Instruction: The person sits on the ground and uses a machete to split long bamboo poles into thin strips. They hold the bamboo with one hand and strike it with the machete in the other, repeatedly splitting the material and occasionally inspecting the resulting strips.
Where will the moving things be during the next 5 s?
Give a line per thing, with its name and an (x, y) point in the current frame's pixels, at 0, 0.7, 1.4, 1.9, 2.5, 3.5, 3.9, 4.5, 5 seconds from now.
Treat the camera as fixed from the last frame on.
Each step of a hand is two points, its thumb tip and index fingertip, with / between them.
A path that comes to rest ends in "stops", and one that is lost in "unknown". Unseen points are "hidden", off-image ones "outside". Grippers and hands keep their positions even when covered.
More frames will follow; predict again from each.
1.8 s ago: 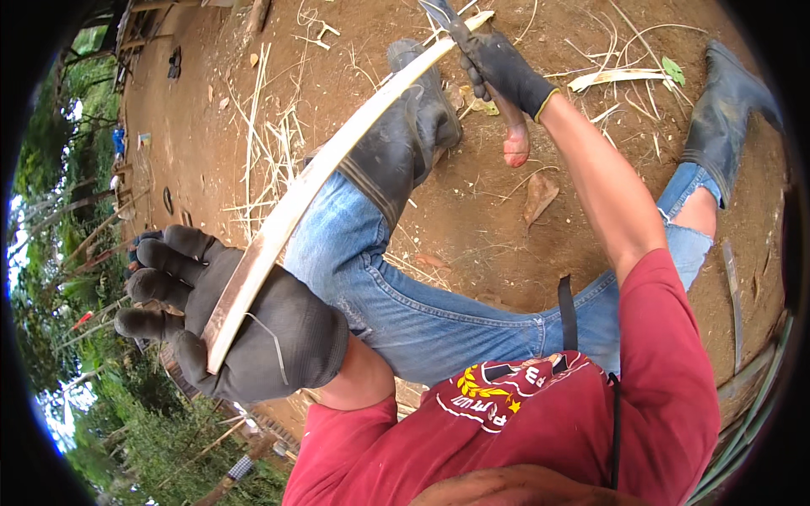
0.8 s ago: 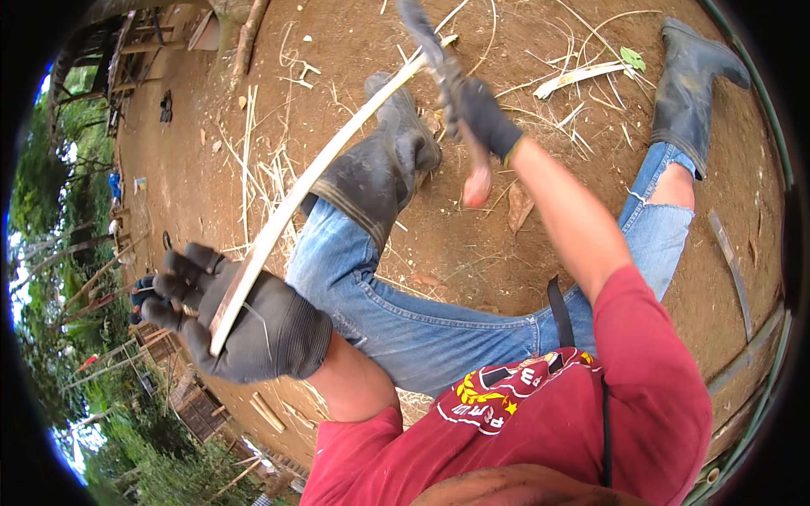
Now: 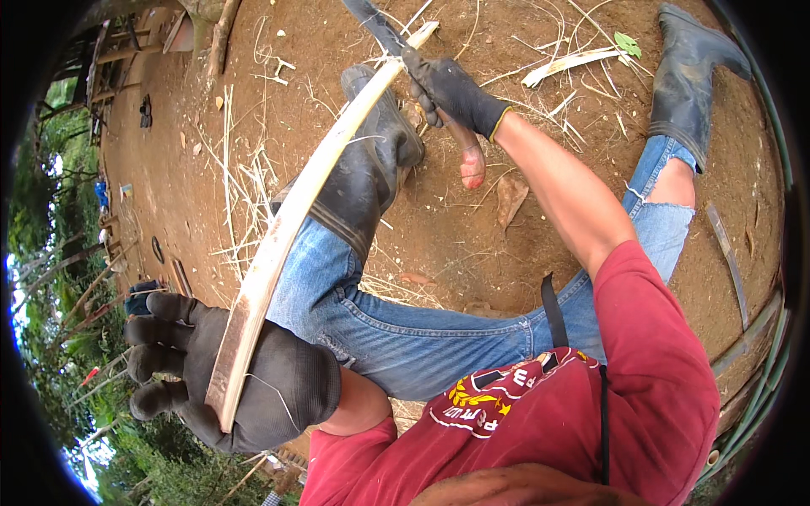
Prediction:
long bamboo strip: (304, 192) (284, 177) (280, 184) (286, 209) (295, 246) (280, 227) (254, 261) (266, 238) (245, 203)
machete with wooden handle: (418, 70) (449, 64) (353, 107) (415, 74) (371, 119) (291, 250) (278, 255) (230, 394) (562, 151)
left hand: (174, 410)/(140, 407) (167, 361)/(146, 349) (158, 365)/(151, 374) (182, 392)/(150, 383) (211, 428)/(157, 419) (183, 388)/(133, 373) (169, 388)/(117, 328) (158, 371)/(125, 277) (140, 350)/(120, 278)
right hand: (403, 56)/(418, 96) (441, 53)/(442, 84) (330, 102)/(356, 133) (398, 61)/(406, 97) (359, 117)/(389, 161) (307, 274)/(305, 246) (291, 307)/(292, 267) (251, 450)/(253, 375) (550, 128)/(547, 145)

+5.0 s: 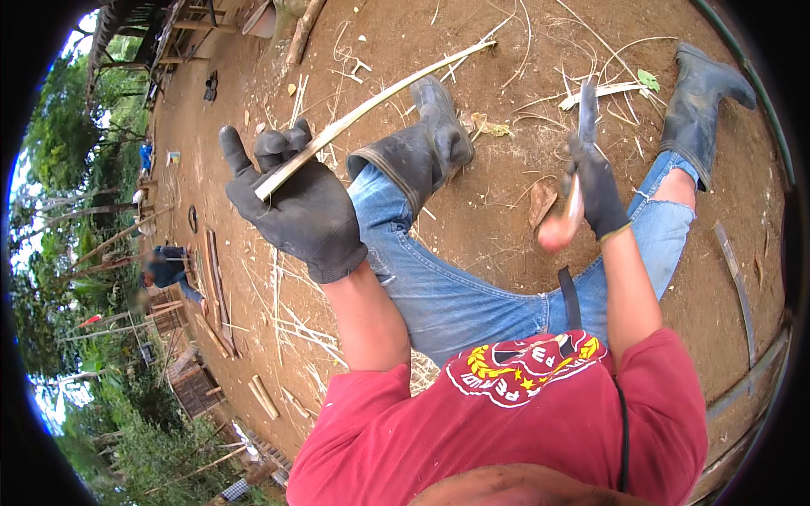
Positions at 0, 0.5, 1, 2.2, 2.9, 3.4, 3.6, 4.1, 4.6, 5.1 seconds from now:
long bamboo strip: (363, 109) (386, 112) (382, 119) (393, 106) (397, 103) (397, 108) (393, 108) (375, 97) (375, 106) (370, 121)
machete with wooden handle: (583, 152) (483, 103) (436, 90) (376, 145) (351, 157) (359, 162) (377, 151) (535, 164) (458, 95) (420, 92)
left hand: (224, 191)/(232, 134) (253, 184)/(240, 124) (249, 194)/(241, 128) (241, 174)/(262, 95) (264, 163)/(280, 96) (256, 165)/(277, 91) (248, 166)/(271, 91) (221, 200)/(276, 170) (243, 173)/(259, 131) (253, 179)/(261, 133)
right hand: (574, 132)/(572, 148) (477, 84)/(478, 118) (426, 76)/(435, 115) (386, 138)/(393, 166) (339, 169)/(366, 200) (349, 183)/(359, 166) (376, 173)/(382, 178) (534, 141)/(521, 162) (455, 82)/(451, 117) (409, 87)/(419, 126)

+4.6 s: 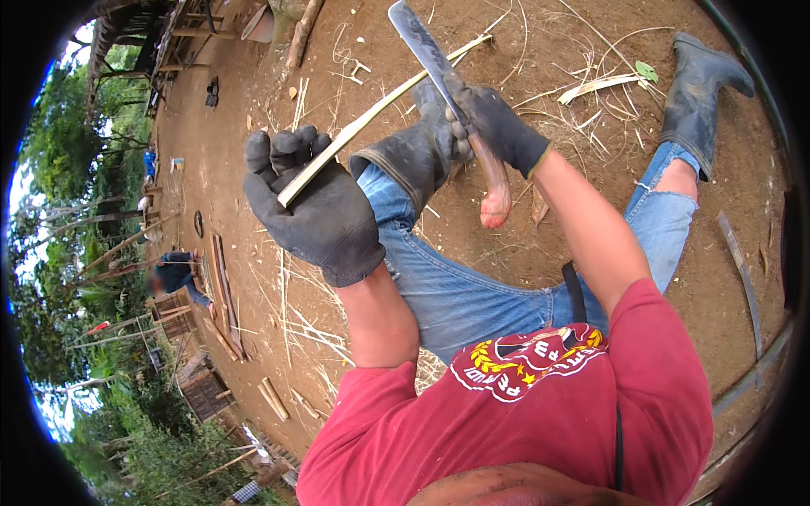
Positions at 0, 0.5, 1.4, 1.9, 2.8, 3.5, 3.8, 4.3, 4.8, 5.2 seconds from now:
long bamboo strip: (373, 111) (369, 126) (379, 114) (370, 112) (357, 12) (355, 40) (365, 38) (383, 43) (396, 39) (365, 101)
machete with wooden handle: (456, 96) (405, 99) (328, 188) (272, 297) (571, 155) (562, 154) (557, 130) (467, 69) (540, 64) (573, 118)
left hand: (248, 180)/(262, 139) (258, 186)/(265, 141) (248, 178)/(302, 120) (240, 174)/(299, 125) (243, 27)/(222, 11) (253, 60)/(212, 45) (259, 60)/(239, 47) (267, 77)/(258, 56) (249, 85)/(246, 60) (173, 152)/(170, 153)
right hand: (452, 84)/(450, 119) (407, 91)/(418, 129) (341, 158)/(361, 190) (294, 306)/(306, 253) (557, 144)/(551, 127) (545, 148)/(537, 130) (529, 136)/(522, 124) (457, 105)/(453, 80) (539, 77)/(539, 76) (519, 105)/(541, 82)

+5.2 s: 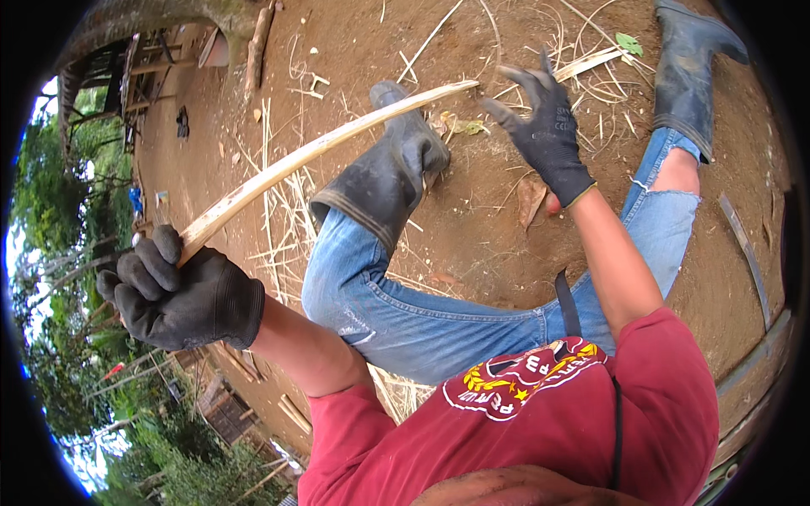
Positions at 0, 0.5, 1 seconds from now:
long bamboo strip: (299, 157) (300, 167) (338, 150)
left hand: (120, 276)/(117, 283) (129, 305)/(129, 315) (143, 344)/(121, 341)
right hand: (488, 110)/(511, 77) (359, 122)/(370, 116) (463, 91)/(467, 61)

